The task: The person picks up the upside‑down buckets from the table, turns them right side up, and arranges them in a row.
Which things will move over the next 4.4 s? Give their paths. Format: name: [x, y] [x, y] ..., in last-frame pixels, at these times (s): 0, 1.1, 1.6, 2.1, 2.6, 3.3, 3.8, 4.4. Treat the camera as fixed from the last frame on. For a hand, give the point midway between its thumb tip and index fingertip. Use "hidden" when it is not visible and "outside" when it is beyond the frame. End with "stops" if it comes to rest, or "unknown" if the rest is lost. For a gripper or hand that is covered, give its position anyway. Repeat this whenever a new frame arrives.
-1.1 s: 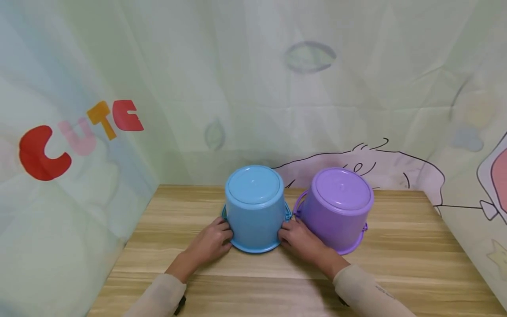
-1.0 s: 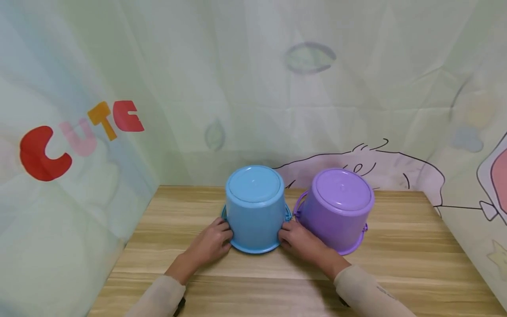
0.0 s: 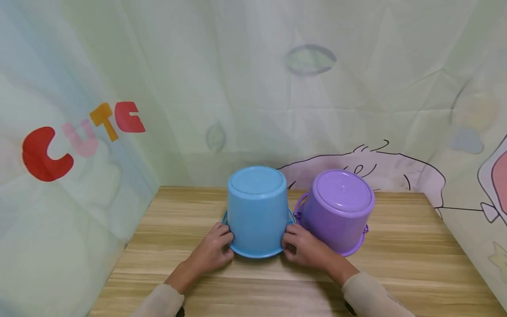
blue plastic bucket: [258, 212] [259, 202] [260, 196] [261, 189] [262, 179] [257, 178] [257, 190] [258, 197]
left hand: [220, 246] [220, 239] [220, 235] [219, 227] [221, 216] [215, 207] [214, 203] [215, 196]
right hand: [277, 248] [282, 234] [284, 228] [288, 220] [289, 212] [286, 205] [283, 201] [284, 194]

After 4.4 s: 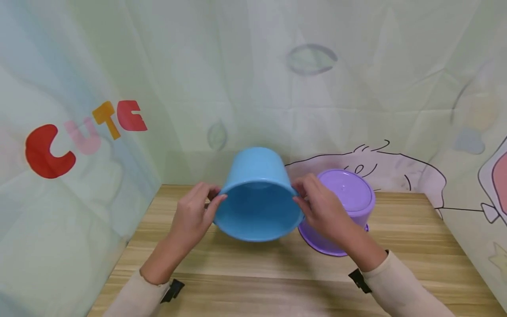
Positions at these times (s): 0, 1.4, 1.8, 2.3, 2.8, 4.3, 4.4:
blue plastic bucket: [258, 195] [258, 204] [259, 201] [257, 201] [256, 206] [255, 210] [255, 210]
left hand: [216, 195] [219, 177] [221, 172] [222, 170] [222, 174] stops
right hand: [284, 193] [279, 175] [277, 171] [274, 169] [272, 172] stops

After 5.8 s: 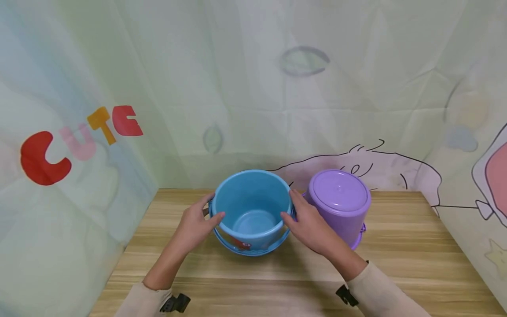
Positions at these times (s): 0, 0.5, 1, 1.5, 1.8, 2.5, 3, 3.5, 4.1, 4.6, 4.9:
blue plastic bucket: [253, 211] [252, 206] [252, 201] [251, 196] stops
left hand: [211, 202] [211, 196] [211, 190] [211, 184] [211, 182] [210, 179] [210, 174] [227, 176] [249, 188] [276, 208] [289, 220]
right hand: [275, 199] [275, 192] [274, 185] [272, 180] [272, 178] [274, 176] [284, 175] [311, 178] [351, 185] [364, 196] [365, 205]

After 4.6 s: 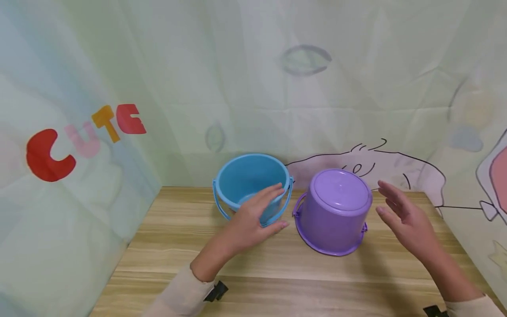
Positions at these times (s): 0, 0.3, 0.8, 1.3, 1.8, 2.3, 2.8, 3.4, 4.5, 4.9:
left hand: [276, 206] [289, 218] [297, 234] [296, 237] [293, 237] [290, 234] [290, 232] [291, 233] [290, 234] [291, 229]
right hand: [365, 195] [366, 204] [359, 223] [354, 238] [351, 243] [349, 243] [349, 241] [349, 240] [350, 242] [353, 244]

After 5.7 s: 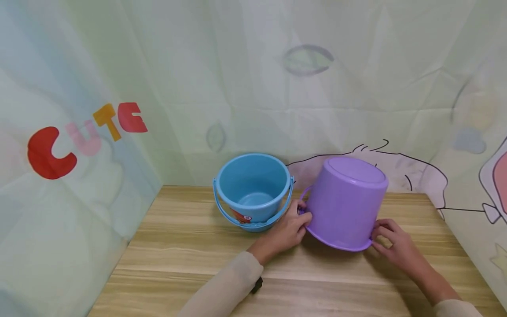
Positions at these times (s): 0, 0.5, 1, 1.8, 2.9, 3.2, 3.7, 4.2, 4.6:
purple plastic bucket: [345, 203] [354, 195] [357, 184] [357, 166] [359, 143] [357, 145] [354, 160] [351, 173] [351, 176]
left hand: [294, 224] [299, 216] [303, 208] [304, 197] [307, 184] [305, 179] [303, 176] [302, 169] [300, 163]
right hand: [361, 240] [369, 233] [378, 223] [387, 205] [402, 182] [399, 179] [397, 178] [390, 175] [388, 169]

